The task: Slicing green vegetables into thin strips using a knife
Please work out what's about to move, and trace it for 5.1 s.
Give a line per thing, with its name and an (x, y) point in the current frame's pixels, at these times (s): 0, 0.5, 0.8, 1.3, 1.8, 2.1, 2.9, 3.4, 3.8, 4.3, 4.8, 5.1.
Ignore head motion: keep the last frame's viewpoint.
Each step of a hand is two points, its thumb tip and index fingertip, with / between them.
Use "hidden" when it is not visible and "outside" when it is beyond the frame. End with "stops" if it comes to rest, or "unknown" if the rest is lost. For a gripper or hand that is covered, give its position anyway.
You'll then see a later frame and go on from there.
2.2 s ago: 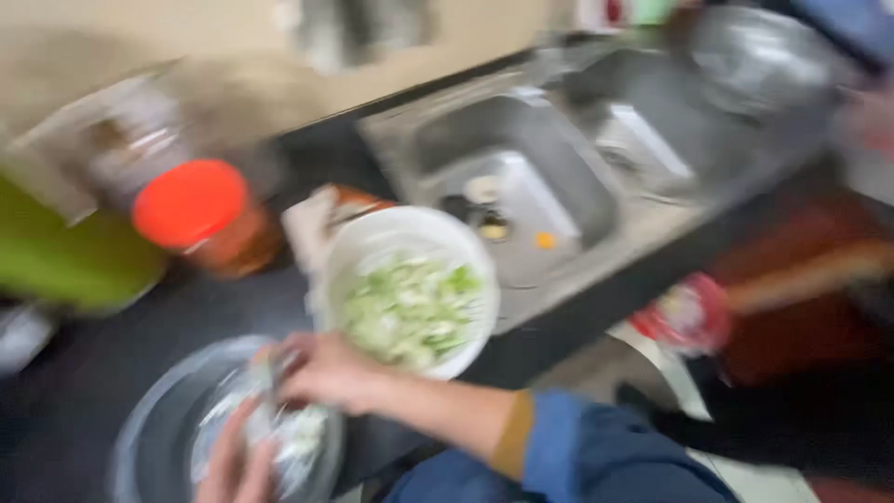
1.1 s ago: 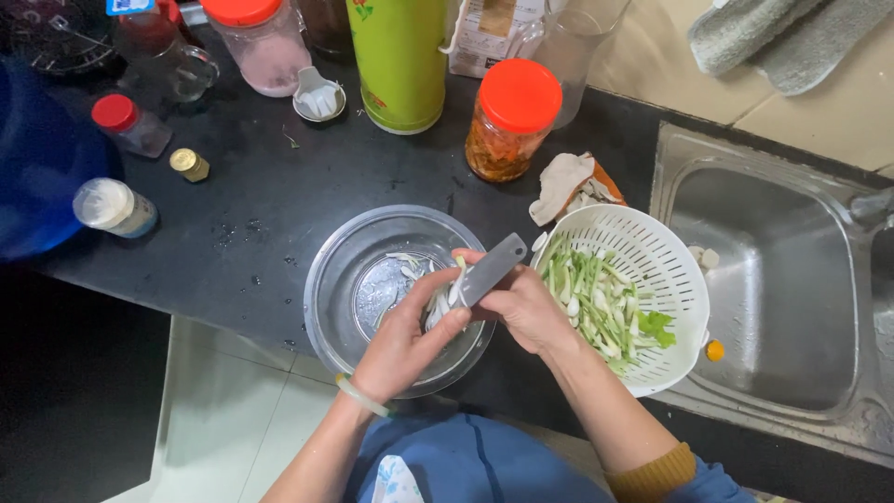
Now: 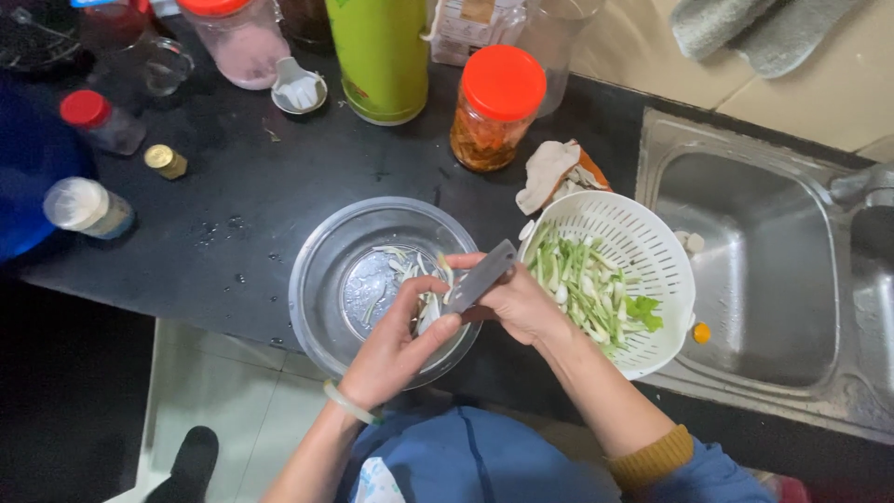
kitchen knife with wooden handle: (458, 299) (388, 304) (392, 299) (433, 295) (495, 298) (514, 301) (548, 314) (526, 285) (455, 295) (430, 306) (441, 314) (417, 299)
small green onion piece: hidden hidden (586, 289) (631, 274) (618, 260) (553, 276) hidden hidden hidden hidden hidden hidden
green onion stalk: hidden hidden hidden hidden hidden hidden hidden hidden (451, 262) (428, 267) (435, 276) (440, 316)
left hand: (457, 321)/(447, 286) (395, 305)/(378, 269) (393, 309)/(385, 277) (437, 310)/(425, 273) (494, 310)/(498, 278) (538, 278)/(547, 240) (571, 290)/(590, 266) (537, 293)/(537, 265) (462, 314)/(436, 263) (444, 327)/(429, 280) (449, 337)/(434, 298) (431, 321)/(414, 290)
right hand: (462, 287)/(451, 263) (503, 292)/(490, 260) (594, 303)/(599, 291) (627, 287)/(627, 268) (636, 249)/(627, 244) (571, 275)/(560, 258) (724, 250)/(725, 240) (559, 290)/(550, 277) (470, 279)/(460, 273) (447, 269)/(435, 264) (453, 268)/(440, 271) (448, 310)/(441, 312)

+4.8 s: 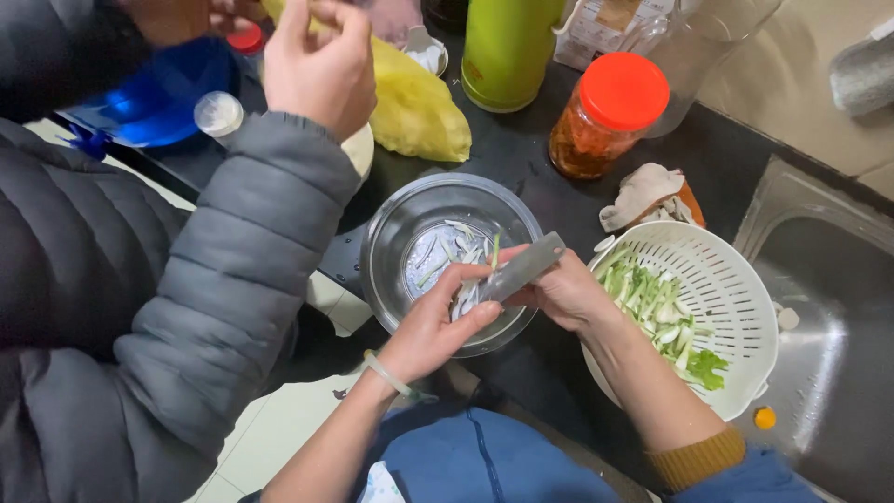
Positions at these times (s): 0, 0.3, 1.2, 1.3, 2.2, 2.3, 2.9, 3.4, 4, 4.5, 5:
kitchen knife with wooden handle: (492, 289) (473, 270) (499, 285) (500, 285) (493, 282) (492, 280) (492, 279) (499, 282) (475, 261) (502, 283) (504, 285)
green onion stalk: (494, 257) (488, 297) (493, 259) (493, 261) (510, 247) (513, 244) (510, 243) (511, 247) (509, 281) (513, 249) (513, 262)
left hand: (493, 312)/(489, 274) (480, 293)/(472, 261) (499, 307)/(491, 277) (498, 305)/(489, 278) (503, 302)/(498, 246) (493, 298)/(493, 257) (496, 297)/(496, 251) (501, 303)/(496, 254) (482, 287)/(484, 245) (500, 303)/(501, 254) (501, 305)/(503, 271)
right hand: (514, 254)/(501, 255) (498, 292)/(490, 294) (509, 283)/(499, 267) (506, 281)/(499, 265) (521, 248)/(504, 245) (524, 251)/(504, 243) (509, 257)/(494, 247) (519, 260)/(507, 256) (516, 283)/(512, 293) (529, 245)/(515, 256) (519, 275)/(511, 278)

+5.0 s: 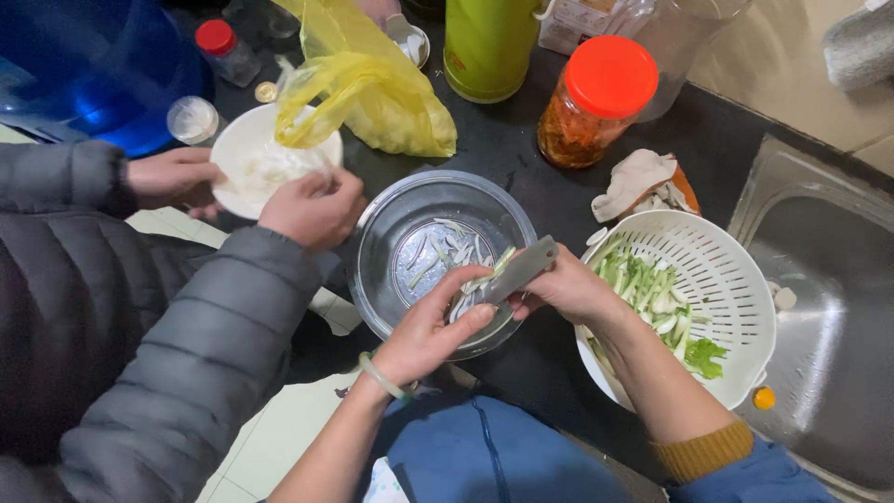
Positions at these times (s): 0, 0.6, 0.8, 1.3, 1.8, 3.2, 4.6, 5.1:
kitchen knife with wooden handle: (492, 291) (451, 288) (428, 289) (421, 315) (461, 328) (503, 309) (633, 342) (565, 310)
green onion stalk: (501, 263) (473, 268) (480, 259) hidden hidden hidden hidden hidden
green onion stalk: hidden hidden hidden hidden hidden hidden (638, 287) (575, 250)
left hand: (488, 312)/(490, 275) (459, 298)/(470, 269) (430, 291)/(448, 253) (444, 275)/(431, 246) (494, 293)/(491, 258) (530, 272)/(548, 255) (649, 370)/(647, 294) (579, 331)/(576, 262)
right hand: (507, 276)/(500, 279) (482, 277)/(476, 276) (490, 281)/(490, 277) (649, 257)/(652, 260) (664, 295)/(662, 286) (650, 297)/(652, 282) (663, 285)/(645, 260) (586, 260)/(568, 246)

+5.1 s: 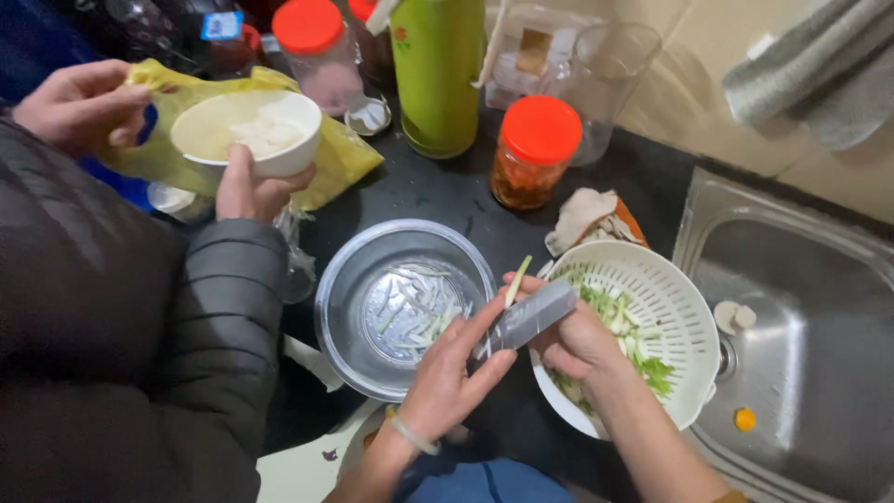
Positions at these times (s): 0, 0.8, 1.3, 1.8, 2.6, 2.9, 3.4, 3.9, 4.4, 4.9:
kitchen knife with wooden handle: (497, 335) (470, 320) (452, 319) (453, 328) (444, 337) (437, 335) (393, 319) (450, 346) (403, 329) (457, 349)
green onion stalk: (517, 282) (467, 302) (473, 286) (458, 297) (451, 286) (448, 290) (450, 334) (463, 300) (483, 317) (469, 306)
left hand: (512, 354)/(503, 290) (465, 345)/(464, 295) (441, 336)/(437, 293) (453, 352)/(447, 311) (441, 359)/(424, 299) (438, 357)/(436, 313) (411, 324)/(412, 294) (447, 368)/(452, 323) (403, 329)/(398, 300) (454, 375)/(458, 328)
right hand: (526, 291)/(511, 279) (487, 325)/(477, 307) (480, 307)/(466, 302) (475, 301)/(467, 295) (463, 303)/(453, 300) (464, 304)/(455, 303) (464, 350)/(459, 352) (477, 319)/(469, 319) (493, 335)/(491, 339) (485, 319)/(476, 322)

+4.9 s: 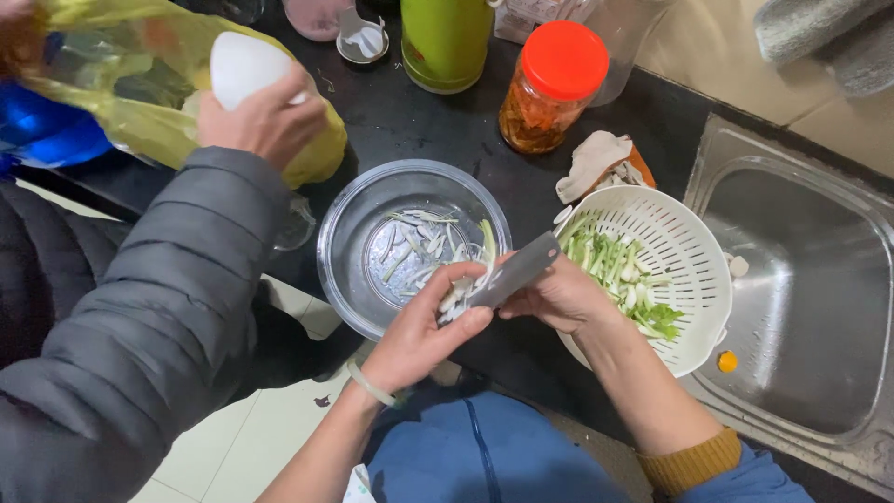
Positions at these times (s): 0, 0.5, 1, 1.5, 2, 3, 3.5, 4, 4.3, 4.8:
kitchen knife with wooden handle: (486, 293) (433, 296) (417, 303) (397, 305) (418, 304) (530, 283) (445, 277) (415, 275) (408, 285) (408, 291)
green onion stalk: (489, 250) (459, 251) (458, 264) hidden hidden hidden hidden hidden hidden hidden
green onion stalk with white bulb: hidden hidden hidden hidden hidden (532, 237) (462, 255) (462, 255) (451, 252) (433, 248)
left hand: (486, 319)/(485, 271) (440, 292)/(442, 266) (426, 292)/(436, 268) (410, 253)/(424, 246) (429, 253)/(434, 260) (539, 297)/(530, 237) (463, 261)/(465, 223) (424, 256)/(434, 230) (415, 272)/(424, 243) (413, 268)/(441, 234)
right hand: (507, 264)/(496, 268) (484, 282)/(476, 282) (491, 272)/(489, 271) (471, 282)/(467, 252) (624, 270)/(631, 271) (543, 244)/(533, 245) (641, 251)/(631, 258) unknown

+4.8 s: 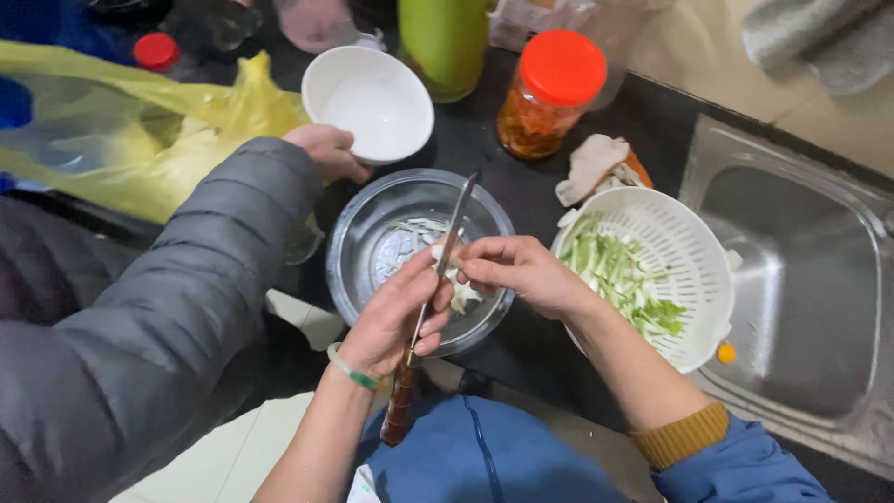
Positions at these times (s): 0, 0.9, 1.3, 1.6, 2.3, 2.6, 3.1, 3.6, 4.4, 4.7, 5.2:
kitchen knife with wooden handle: (427, 300) (448, 301) (459, 303) (448, 281) (461, 269) (465, 279) (477, 279) (477, 281) (489, 292) (454, 272) (414, 272)
green onion stalk with white bulb: (448, 257) (480, 257) (486, 257) (501, 227) (500, 228) (500, 228) (494, 237) (496, 291) (487, 264) (487, 312) hidden
left hand: (433, 278)/(455, 242) (460, 285)/(477, 248) (469, 283)/(488, 247) (461, 288)/(455, 246) (478, 283)/(472, 238) (468, 285)/(455, 236) (485, 295)/(481, 250) (486, 299)/(486, 247) (491, 312)/(486, 270) (469, 288)/(464, 253) (428, 269)/(426, 233)
right hand: (470, 265)/(461, 272) (798, 236)/(802, 224) (506, 254)/(493, 250) (509, 217)/(493, 221) (508, 233)/(494, 233) (501, 233)/(492, 227) (505, 250)/(496, 209) (501, 285)/(476, 256) (500, 272)/(482, 237) (500, 292)/(476, 275) (484, 258)/(479, 235)

